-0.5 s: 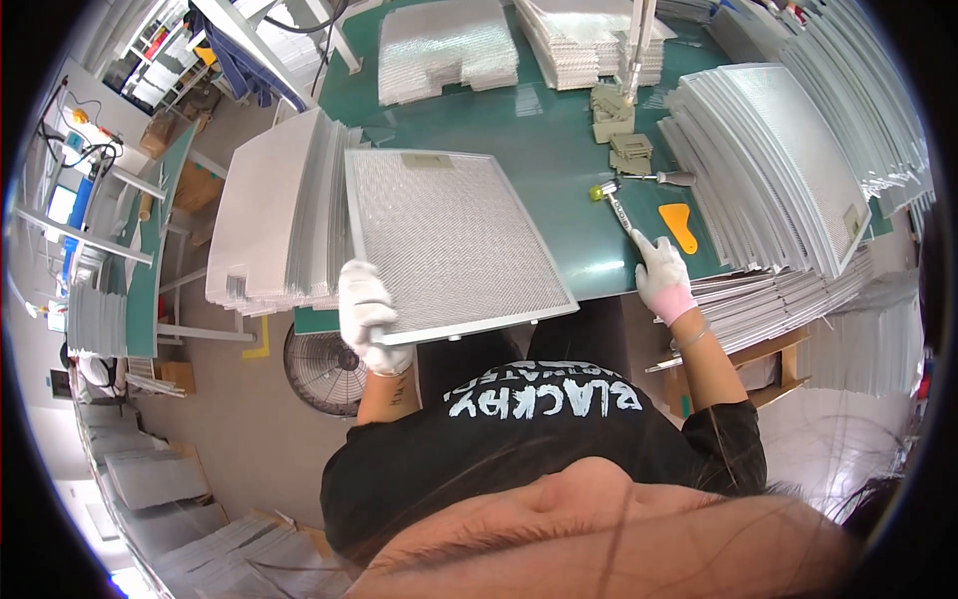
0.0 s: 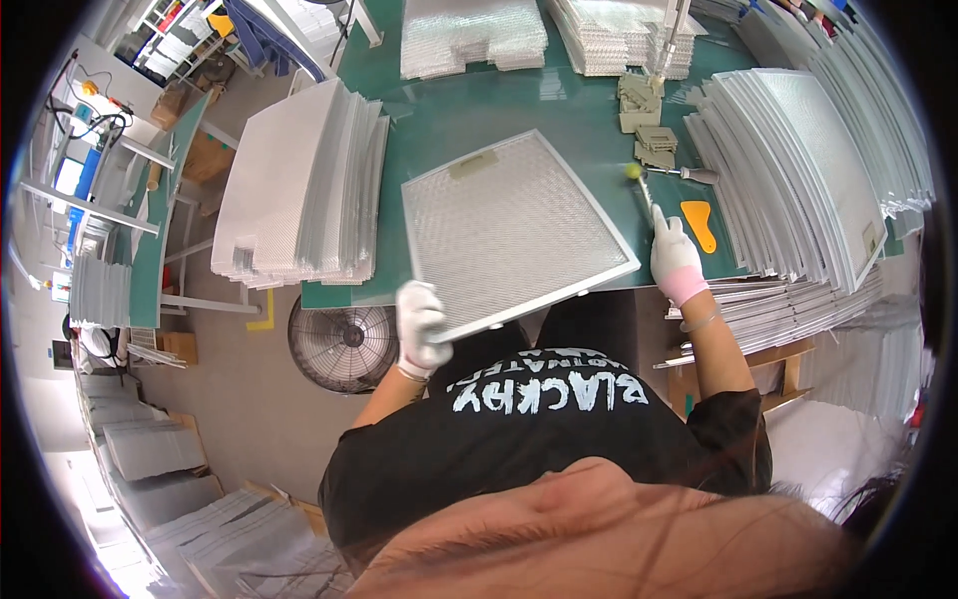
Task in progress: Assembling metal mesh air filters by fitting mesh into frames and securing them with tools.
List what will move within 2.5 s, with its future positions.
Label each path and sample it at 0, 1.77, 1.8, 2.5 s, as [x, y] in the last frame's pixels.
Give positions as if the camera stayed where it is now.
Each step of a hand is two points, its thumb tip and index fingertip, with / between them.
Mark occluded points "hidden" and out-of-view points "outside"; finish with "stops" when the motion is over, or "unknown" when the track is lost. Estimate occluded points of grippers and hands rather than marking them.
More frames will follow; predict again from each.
framed metal mesh filter: [509, 235] [438, 226] [434, 235] [525, 242]
small mallet with yellow-green tip: [645, 196] [653, 214] [651, 213] hidden
left hand: [454, 340]/[446, 323] [293, 249]/[320, 235] [274, 234]/[301, 227] [407, 90]/[406, 104]
right hand: [662, 244]/[657, 211] [669, 247]/[668, 224] [661, 239]/[660, 218] [660, 277]/[667, 239]

